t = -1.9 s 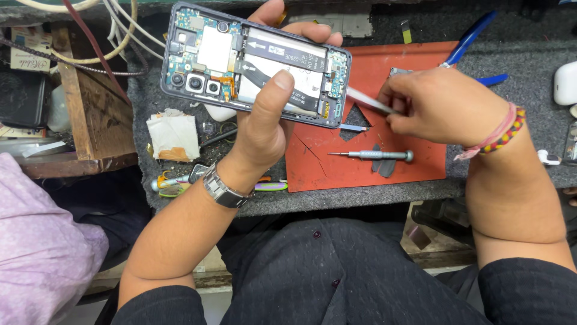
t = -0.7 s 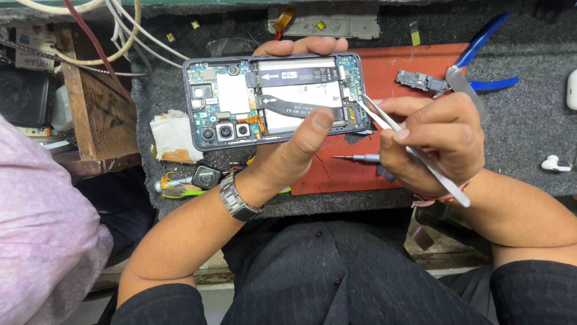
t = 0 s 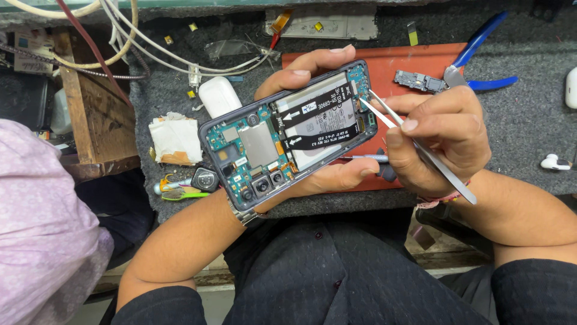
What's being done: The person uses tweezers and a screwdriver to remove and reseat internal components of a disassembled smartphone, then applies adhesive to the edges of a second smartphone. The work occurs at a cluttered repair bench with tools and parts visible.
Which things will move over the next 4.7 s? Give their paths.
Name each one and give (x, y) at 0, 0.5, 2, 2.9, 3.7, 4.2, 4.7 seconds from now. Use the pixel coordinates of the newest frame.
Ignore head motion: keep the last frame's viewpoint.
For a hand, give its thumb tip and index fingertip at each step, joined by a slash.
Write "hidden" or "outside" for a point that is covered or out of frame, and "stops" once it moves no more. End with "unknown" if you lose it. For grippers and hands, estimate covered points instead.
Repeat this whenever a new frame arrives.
opened smartphone: (288, 135) (285, 149) (320, 155) (317, 152) (322, 147) (325, 142) (322, 150)
metal tweezers: (420, 149) (407, 165) (452, 170) (425, 166) (421, 175) (425, 171) (434, 193)
small teal charging-port circuit board: (362, 92) (361, 107) (386, 167) (375, 185) (373, 186) (369, 190) (374, 193)
left hand: (370, 172)/(307, 82) (367, 188)/(301, 104) (362, 179)/(344, 123) (342, 172)/(348, 133) (341, 155)/(360, 132) (349, 155)/(363, 134) (340, 162)/(359, 132)
right hand: (390, 130)/(413, 121) (373, 154)/(391, 148) (426, 184)/(425, 155) (379, 174)/(403, 167) (385, 176)/(401, 175) (383, 184)/(410, 180) (388, 193)/(420, 197)

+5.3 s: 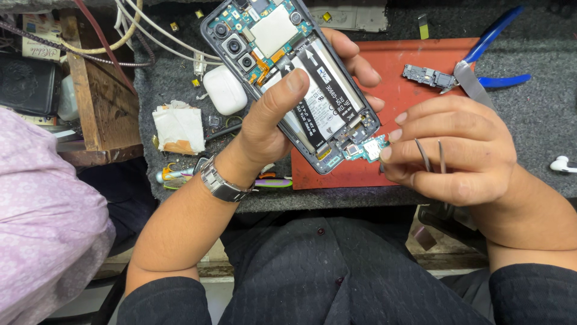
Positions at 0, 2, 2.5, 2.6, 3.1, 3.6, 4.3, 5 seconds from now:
opened smartphone: (290, 77) (288, 82) (291, 87) (292, 87) (280, 91) (276, 141) (281, 154) (306, 164)
metal tweezers: (436, 167) (503, 80) (403, 149) (402, 151) (405, 140) (415, 130) (422, 121) (418, 124)
left hand: (297, 78)/(345, 54) (294, 76)/(339, 58) (311, 91)/(336, 65) (313, 93)/(335, 63) (314, 109)/(316, 56) (336, 147)/(303, 84) (345, 168)/(304, 94) (374, 184)/(325, 112)
right hand: (376, 161)/(410, 169) (482, 21)/(497, 31) (359, 149)/(384, 150) (362, 148)/(381, 153) (355, 138)/(388, 138) (360, 134)/(399, 128) (375, 122)/(410, 115) (362, 119)/(405, 115)

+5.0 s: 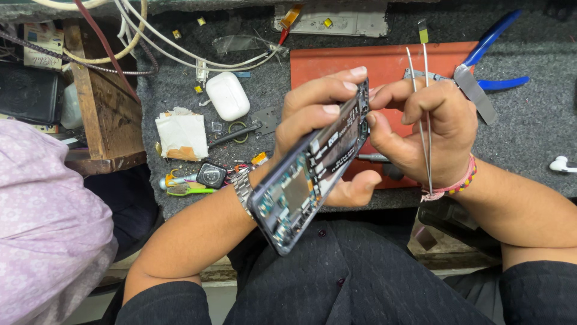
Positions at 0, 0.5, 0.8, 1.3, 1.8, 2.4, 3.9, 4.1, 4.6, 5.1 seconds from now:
opened smartphone: (316, 162) (343, 172) (351, 177) (333, 167) (278, 110) (216, 38) outside outside outside outside
metal tweezers: (424, 120) (434, 114) (431, 111) (426, 102) (424, 74) (383, 48) outside outside outside outside
left hand: (383, 180)/(335, 111) (397, 184)/(362, 140) (391, 179)/(375, 146) (389, 182)/(355, 126) (349, 131)/(294, 58) (254, 54)/(243, 11) outside outside outside outside
right hand: (368, 116)/(411, 111) (380, 100)/(420, 100) (377, 102)/(420, 103) (377, 99)/(415, 94) (374, 82)/(404, 69) (349, 50)/(374, 42) outside outside outside (306, 9)/outside

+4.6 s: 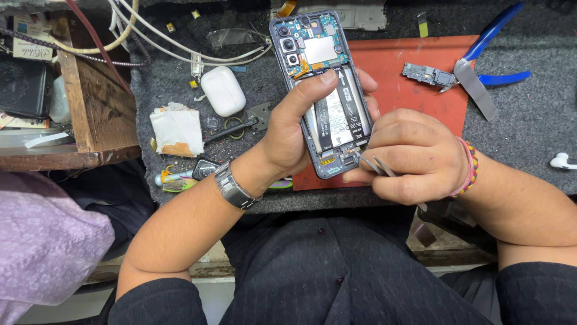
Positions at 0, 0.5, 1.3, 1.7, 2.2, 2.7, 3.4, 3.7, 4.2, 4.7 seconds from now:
opened smartphone: (324, 94) (322, 101) (326, 112) (330, 111) (337, 112) (358, 112) (384, 105) (371, 168) (371, 147) (371, 140)
metal tweezers: (393, 178) (382, 181) (385, 192) (390, 196) (400, 194) (418, 190) (446, 178) (446, 235) (422, 197) (428, 199)
left hand: (329, 72)/(369, 89) (326, 83)/(363, 98) (331, 95)/(365, 109) (336, 97)/(368, 109) (343, 98)/(374, 109) (366, 97)/(395, 108) (393, 82)/(422, 95) (380, 164)/(402, 161) (378, 142)/(394, 142) (380, 135)/(396, 135)
right hand: (349, 181)/(376, 182) (347, 179)/(370, 185) (350, 182)/(374, 193) (355, 184)/(375, 197) (361, 182)/(385, 197) (379, 178)/(402, 191) (402, 166)/(429, 175) (406, 219)/(429, 232) (395, 188)/(405, 194) (399, 194)/(412, 195)

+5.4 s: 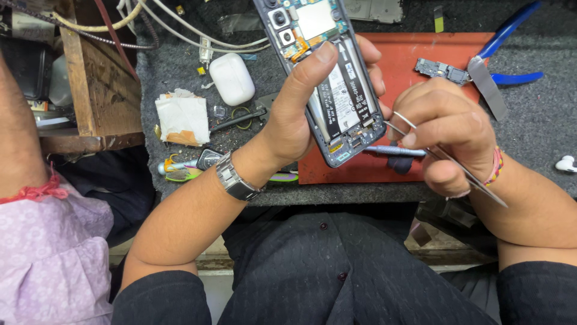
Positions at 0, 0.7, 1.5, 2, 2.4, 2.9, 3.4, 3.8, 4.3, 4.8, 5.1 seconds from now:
opened smartphone: (320, 72) (300, 69) (301, 63) (297, 57) (290, 56) (285, 47) (287, 48) (282, 50) (277, 48) (277, 45) (279, 41)
metal tweezers: (445, 159) (374, 171) (378, 174) (388, 169) (390, 162) (380, 158) (392, 159) (434, 160) (459, 147) (386, 152) (381, 149)
left hand: (319, 51)/(365, 64) (310, 51)/(345, 49) (307, 48)/(343, 51) (304, 42)/(338, 39) (299, 43)/(329, 36) (316, 49)/(317, 24) (314, 46)/(321, 25) (307, 47)/(318, 25) (298, 45)/(315, 24) (314, 50)/(312, 23) (323, 54)/(305, 19)
right hand: (431, 173)/(414, 139) (355, 175)/(360, 172) (351, 176)/(356, 174) (334, 156)/(366, 165) (338, 148)/(365, 157) (344, 150)/(361, 151) (345, 144)/(366, 150) (378, 139)/(412, 151) (408, 120)/(444, 134) (333, 135)/(358, 135) (328, 131)/(356, 135)

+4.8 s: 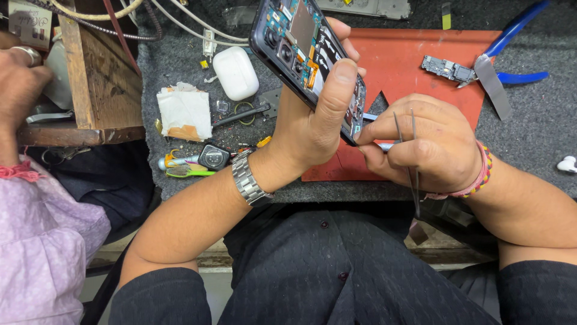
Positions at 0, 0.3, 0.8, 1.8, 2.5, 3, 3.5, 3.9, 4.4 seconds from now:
opened smartphone: (311, 63) (313, 60) (314, 58) (317, 71) (323, 70) stops
metal tweezers: (411, 162) (406, 160) (403, 161) (413, 177) (406, 181) stops
left hand: (348, 70)/(343, 42) (356, 74)/(337, 39) (360, 71)/(339, 41) (334, 63)/(354, 48) (340, 68)/(358, 52) (345, 68)/(362, 54) (345, 67)/(363, 52) (340, 67)/(363, 53) (332, 68)/(363, 54)
right hand: (358, 145)/(388, 148) (354, 141)/(385, 148) (357, 140)/(386, 151) (362, 167)/(384, 164) (361, 165)/(384, 171) (360, 165)/(386, 171) (361, 168)/(385, 173) (360, 168)/(386, 173) (357, 170)/(385, 176)

